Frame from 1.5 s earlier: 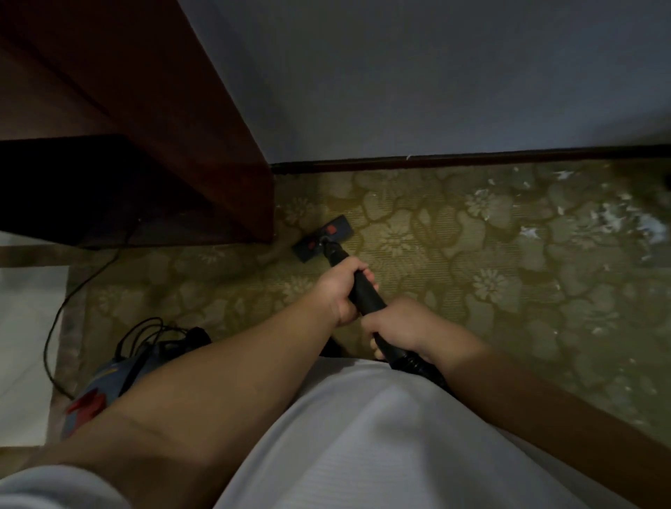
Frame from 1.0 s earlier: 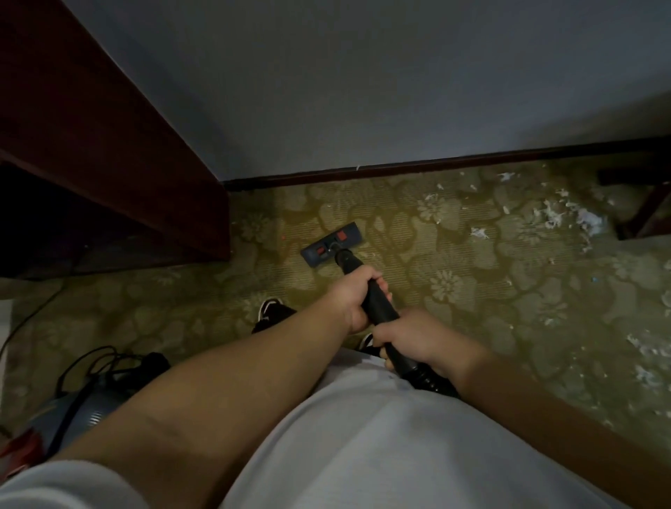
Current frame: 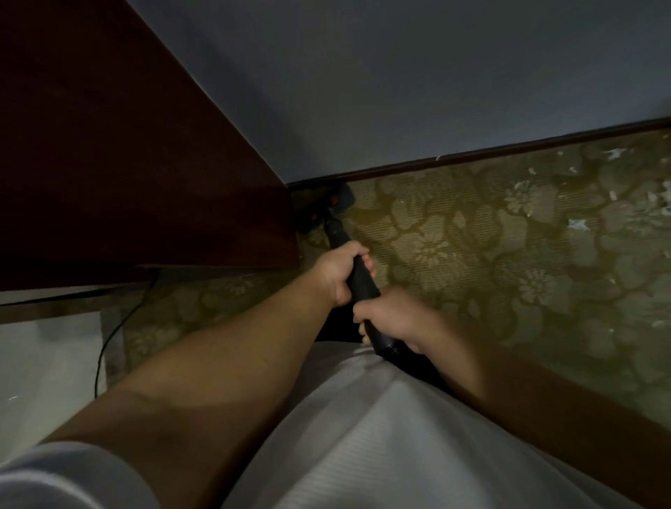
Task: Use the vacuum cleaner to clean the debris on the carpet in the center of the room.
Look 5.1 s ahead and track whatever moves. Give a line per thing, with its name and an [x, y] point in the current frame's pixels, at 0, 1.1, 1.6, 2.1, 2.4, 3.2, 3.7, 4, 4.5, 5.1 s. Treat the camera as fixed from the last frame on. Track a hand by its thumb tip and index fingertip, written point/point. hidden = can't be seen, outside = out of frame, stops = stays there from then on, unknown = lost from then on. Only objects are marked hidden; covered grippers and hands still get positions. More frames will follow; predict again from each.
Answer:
black vacuum cleaner wand with floor nozzle and hose: [356, 275] [537, 394] [651, 407] [542, 282] [526, 244] outside outside outside outside outside
left hand: [369, 256]/[365, 260] [534, 366]/[537, 377] [651, 383]/[658, 391] [550, 266]/[554, 277] [530, 232]/[536, 236] outside outside outside outside outside
right hand: [355, 320]/[358, 319] [566, 458]/[560, 452] [660, 471]/[655, 477] [535, 324]/[533, 333] [516, 288]/[516, 299] outside outside outside outside outside

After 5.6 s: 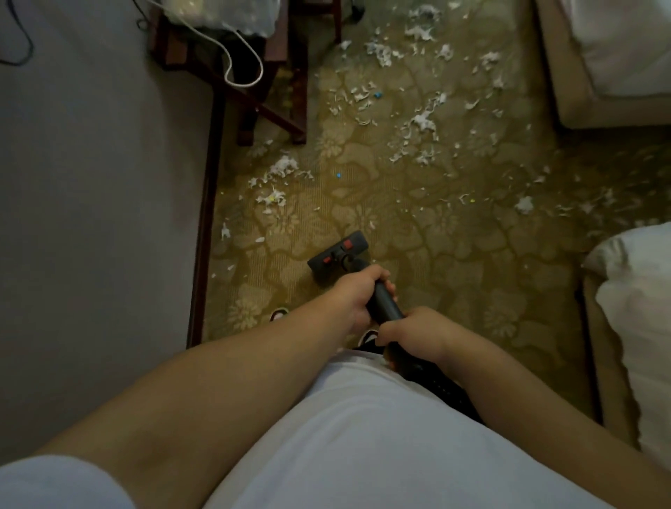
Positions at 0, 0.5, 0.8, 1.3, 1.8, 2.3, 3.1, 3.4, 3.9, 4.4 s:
black vacuum cleaner wand with floor nozzle and hose: [380, 299] [304, 202] [250, 138] [222, 112] [271, 136] [414, 211] [345, 156] [274, 105] [243, 81] [257, 100]
left hand: [390, 278]/[390, 281] [318, 189]/[315, 189] [265, 128]/[261, 126] [237, 103]/[235, 101] [287, 126]/[284, 124] [425, 201]/[423, 199] [355, 148]/[352, 146] [286, 99]/[284, 96] [255, 72]/[253, 72] [269, 92]/[266, 90]
right hand: [379, 344]/[384, 348] [298, 229]/[304, 238] [240, 160]/[246, 168] [208, 130]/[217, 140] [256, 154]/[262, 163] [405, 232]/[407, 245] [334, 177]/[345, 187] [272, 126]/[273, 128] [233, 98]/[240, 106] [249, 119]/[253, 127]

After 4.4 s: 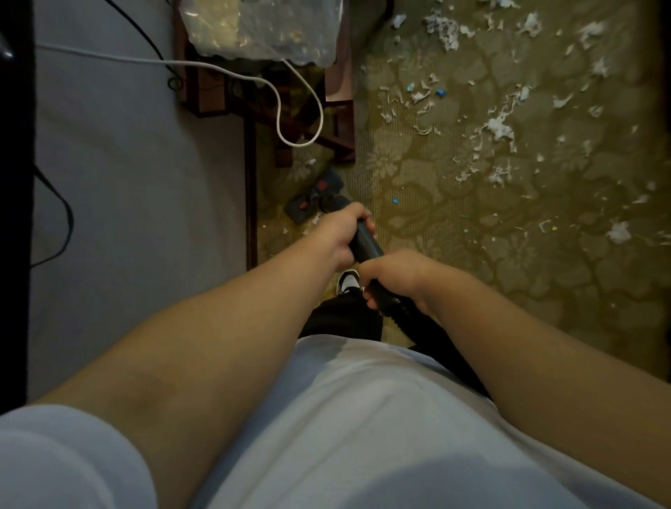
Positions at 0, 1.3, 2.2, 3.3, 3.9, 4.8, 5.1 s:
black vacuum cleaner wand with floor nozzle and hose: [363, 241] [425, 355] [317, 310] [586, 460] [409, 467] [344, 445] [443, 427]
left hand: [372, 218]/[371, 220] [422, 323]/[422, 328] [315, 281]/[314, 288] [573, 417]/[578, 431] [400, 426]/[399, 441] [341, 408]/[338, 420] [440, 392]/[441, 403]
right hand: [361, 284]/[362, 285] [443, 405]/[445, 403] [335, 352]/[339, 349] outside outside [366, 497]/[371, 491] [461, 482]/[464, 479]

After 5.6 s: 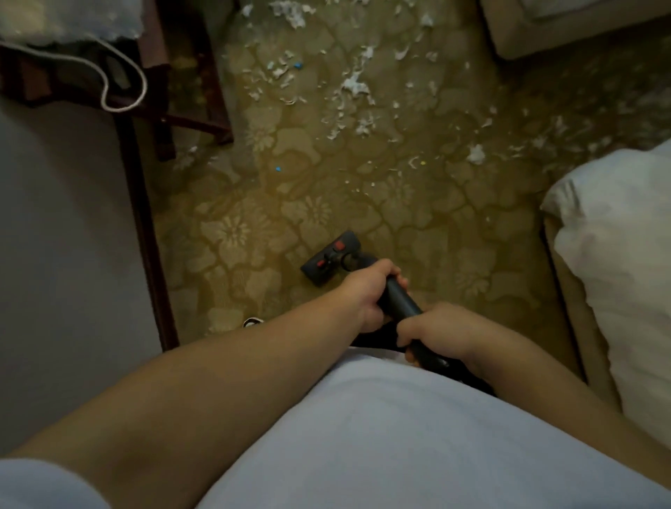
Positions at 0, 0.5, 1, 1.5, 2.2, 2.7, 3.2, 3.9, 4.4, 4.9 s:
black vacuum cleaner wand with floor nozzle and hose: [394, 297] [431, 278] [321, 177] [181, 104] [134, 114] [134, 122] [205, 182] [376, 273] [372, 95] outside
left hand: [401, 276]/[399, 278] [443, 254]/[443, 256] [333, 162]/[331, 162] [195, 90]/[191, 90] [149, 102]/[140, 100] [146, 108]/[139, 107] [219, 169]/[213, 169] [398, 267]/[395, 265] [391, 98]/[387, 94] outside
right hand: [400, 343]/[404, 344] [428, 319]/[430, 321] [314, 208]/[320, 214] [171, 125]/[186, 134] [127, 133]/[148, 141] [132, 146]/[145, 154] [195, 211]/[205, 218] [342, 299]/[348, 303] [345, 105]/[347, 122] outside

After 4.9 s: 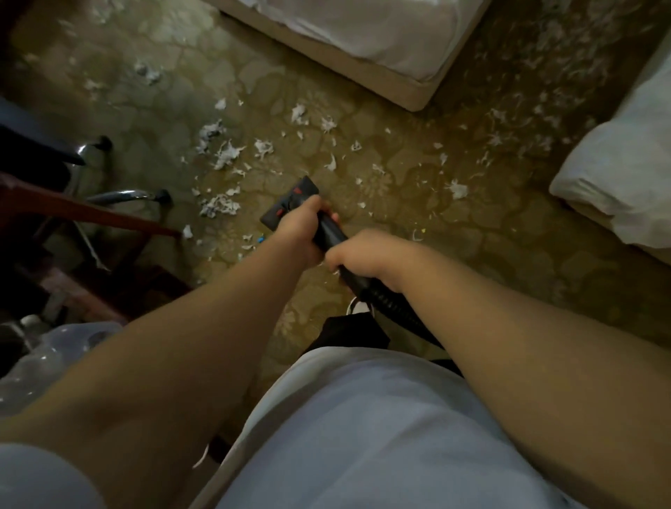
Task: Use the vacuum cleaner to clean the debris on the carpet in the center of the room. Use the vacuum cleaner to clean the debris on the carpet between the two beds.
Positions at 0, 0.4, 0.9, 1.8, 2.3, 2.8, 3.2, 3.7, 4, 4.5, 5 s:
black vacuum cleaner wand with floor nozzle and hose: [327, 233] [340, 213] [563, 309] [666, 240] [604, 57] [623, 21] [619, 112] [633, 220] [632, 219] [663, 153] outside
left hand: [331, 210]/[330, 210] [350, 185]/[349, 191] [561, 275]/[558, 282] [660, 210]/[668, 220] [624, 46]/[621, 51] [651, 12]/[642, 23] [637, 109]/[636, 116] [646, 205]/[647, 216] [642, 204]/[647, 214] [670, 145]/outside outside
right hand: [331, 268]/[336, 268] [329, 254]/[328, 248] [574, 362]/[567, 363] outside/[660, 283] [580, 72]/[575, 82] [599, 26]/[597, 31] [599, 117]/[595, 120] [619, 232]/[604, 239] [619, 233]/[603, 241] [650, 164]/[645, 171] outside/[670, 4]

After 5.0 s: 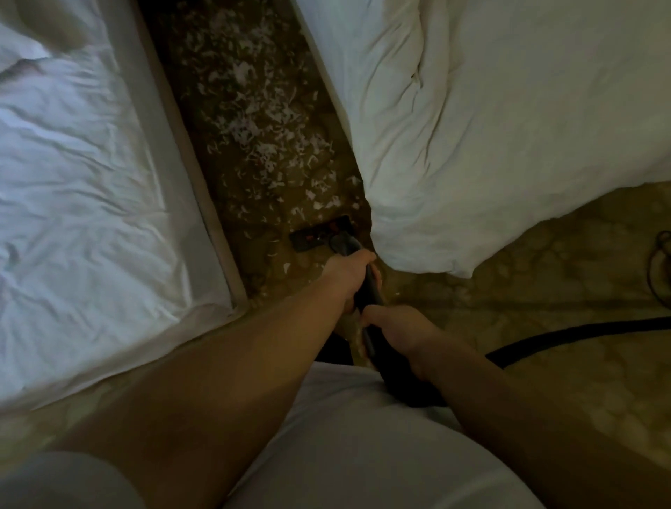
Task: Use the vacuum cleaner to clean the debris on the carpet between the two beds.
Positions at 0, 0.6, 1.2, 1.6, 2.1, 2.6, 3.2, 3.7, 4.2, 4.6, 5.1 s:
black vacuum cleaner wand with floor nozzle and hose: [366, 294] [305, 164] [227, 38] outside [225, 60] [291, 173] [303, 165] [233, 48] [205, 41] [237, 103] [329, 198]
left hand: [372, 258]/[372, 272] [311, 141]/[312, 150] [239, 24]/[239, 33] outside [246, 45]/[242, 54] [310, 153]/[307, 163] [322, 146]/[320, 158] [247, 33]/[246, 45] [217, 31]/[216, 40] [246, 88]/[246, 100] [331, 177]/[328, 187]
right hand: [358, 324]/[357, 336] [294, 183]/[295, 191] [213, 49]/[214, 51] outside/[186, 6] [201, 67]/[203, 74] [275, 189]/[273, 195] [284, 176]/[282, 184] [215, 51]/[217, 61] [190, 43]/[194, 51] [228, 110]/[231, 120] [330, 213]/[335, 230]

